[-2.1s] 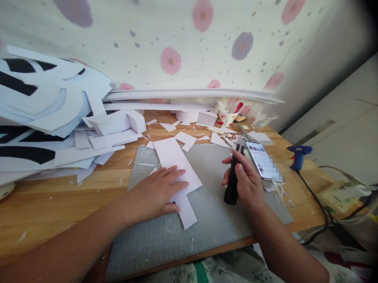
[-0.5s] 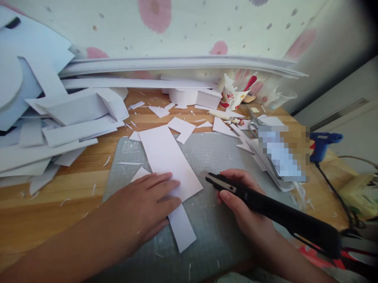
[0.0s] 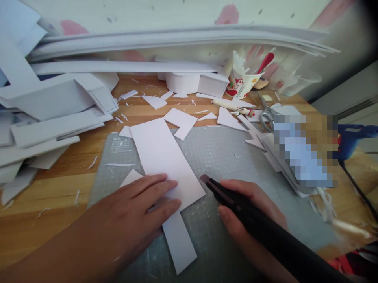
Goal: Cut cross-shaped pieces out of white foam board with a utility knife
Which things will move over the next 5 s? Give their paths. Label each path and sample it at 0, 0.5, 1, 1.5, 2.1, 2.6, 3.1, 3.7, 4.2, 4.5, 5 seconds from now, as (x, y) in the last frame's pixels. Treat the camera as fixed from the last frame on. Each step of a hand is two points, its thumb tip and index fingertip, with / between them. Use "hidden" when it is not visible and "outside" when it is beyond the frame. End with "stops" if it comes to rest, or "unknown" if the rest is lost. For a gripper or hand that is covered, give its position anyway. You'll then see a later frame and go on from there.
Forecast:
black utility knife: (269, 238) (249, 233) (244, 239) (310, 265) (264, 243) (316, 279) outside outside outside outside outside
large notched white foam board piece: (167, 175) (167, 174) (167, 177) (173, 171) (174, 193) (172, 185) (171, 177) stops
left hand: (158, 219)/(178, 206) (154, 217)/(179, 203) (149, 215)/(153, 203) unknown
right hand: (220, 205)/(221, 186) (211, 218)/(211, 191) (207, 199)/(209, 167) (232, 204)/(252, 171) (227, 211)/(232, 182) (233, 223)/(232, 208) (219, 223)/(221, 218) (215, 224)/(212, 217) (222, 238)/(217, 238) (226, 245)/(223, 246) (237, 239)/(239, 236)

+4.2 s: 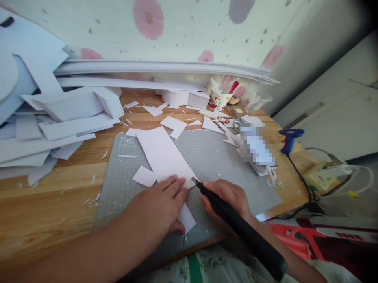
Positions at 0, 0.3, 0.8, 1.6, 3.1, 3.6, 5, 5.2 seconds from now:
black utility knife: (241, 226) (245, 234) (255, 222) (238, 214) (231, 243) (230, 270) (235, 206) (233, 203)
large notched white foam board piece: (167, 167) (167, 168) (167, 166) (168, 168) (177, 167) (179, 166) (191, 169) (190, 169)
left hand: (177, 227)/(185, 190) (177, 228)/(185, 190) (177, 226)/(186, 193) (178, 227)/(187, 206) (178, 224)/(183, 209) (177, 221)/(182, 210) (160, 197)/(174, 190) (159, 202)/(176, 193)
right hand: (205, 195)/(201, 189) (208, 200)/(204, 193) (213, 192)/(213, 186) (201, 188)/(200, 181) (203, 202)/(204, 205) (206, 216)/(203, 214) (197, 188)/(196, 181) (196, 187)/(195, 181)

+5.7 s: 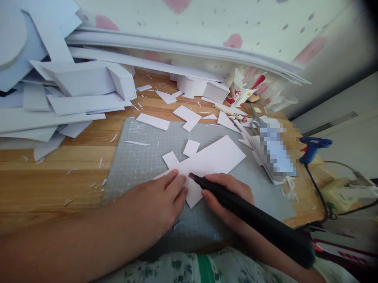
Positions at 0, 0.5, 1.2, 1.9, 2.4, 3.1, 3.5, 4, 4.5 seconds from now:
black utility knife: (251, 215) (251, 218) (252, 231) (265, 253) (266, 213) (253, 213) (260, 219) (274, 248) (235, 242)
large notched white foam board piece: (201, 166) (202, 166) (202, 167) (202, 169) (202, 165) (201, 165) (202, 166) (202, 170) (207, 175)
left hand: (174, 201)/(186, 189) (172, 200)/(184, 190) (174, 200)/(184, 190) (170, 198)/(184, 192) (174, 201)/(186, 190) (176, 200)/(185, 189) (169, 199)/(184, 190) (172, 188)/(178, 172) (171, 191)/(188, 170)
right hand: (205, 191)/(204, 182) (205, 193)/(204, 182) (206, 199)/(204, 190) (234, 224)/(231, 216) (214, 184)/(214, 177) (205, 187)/(206, 179) (208, 190)/(209, 182) (226, 201)/(232, 175) (214, 217)/(214, 193)

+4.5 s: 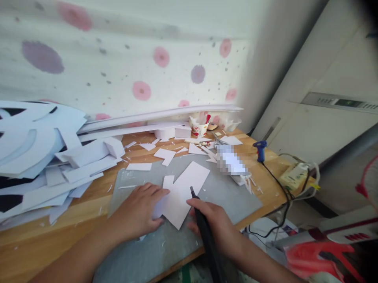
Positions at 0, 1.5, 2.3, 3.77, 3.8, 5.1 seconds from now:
black utility knife: (207, 238) (187, 187) (188, 175) (187, 197) (187, 198) hidden
large notched white foam board piece: (182, 195) (147, 161) (149, 170) (151, 175) (151, 175) (143, 170)
tiny white foam offcut: hidden (167, 186) hidden (177, 174) stops
left hand: (158, 217)/(170, 196) (140, 189)/(138, 168) (141, 190)/(141, 170) (135, 199)/(149, 177) (135, 199)/(149, 177) (130, 192)/(144, 175)
right hand: (191, 225)/(186, 205) (160, 180)/(168, 162) (174, 169)/(179, 149) unknown

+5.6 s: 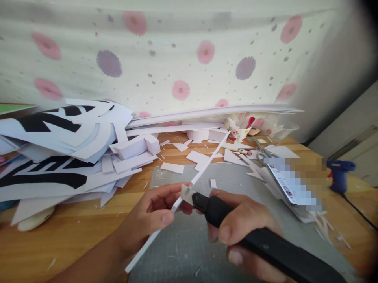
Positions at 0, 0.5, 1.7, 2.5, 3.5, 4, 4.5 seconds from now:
black utility knife: (257, 238) (235, 232) (256, 228) outside (340, 238) (279, 238) (263, 245)
large notched white foam board piece: (191, 184) (192, 182) (186, 185) (195, 175) (226, 234) (217, 205) (216, 203)
left hand: (176, 213)/(191, 188) (172, 207)/(186, 185) (160, 187)/(186, 202) (178, 207)/(184, 181) (195, 242)/(210, 229) (197, 231)/(198, 226) (191, 243)/(208, 229)
right hand: (230, 276)/(224, 246) (212, 256)/(199, 236) (262, 276)/(235, 199) (283, 198)/(275, 183) (287, 211)/(287, 209) (229, 221)/(231, 211) (220, 224)/(219, 215)

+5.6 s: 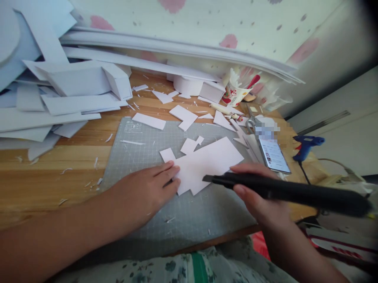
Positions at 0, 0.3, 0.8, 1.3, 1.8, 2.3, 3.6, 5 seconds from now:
black utility knife: (286, 192) (234, 153) (232, 156) (234, 159) (235, 162) (237, 165) (252, 172) (272, 187)
large notched white foam board piece: (200, 167) (199, 172) (198, 173) (198, 173) (198, 174) (198, 174) (200, 170) (200, 169)
left hand: (161, 186)/(176, 183) (158, 177)/(177, 177) (158, 178)/(181, 178) (157, 178)/(182, 177) (158, 178)/(183, 178) (157, 179)/(182, 178) (156, 175)/(181, 178) (152, 173)/(181, 177)
right hand: (230, 185)/(231, 172) (202, 164)/(202, 159) (201, 165)/(200, 162) (203, 168)/(201, 164) (204, 169)/(203, 168) (207, 170)/(205, 168) (221, 174)/(223, 176) (235, 182)/(241, 189)

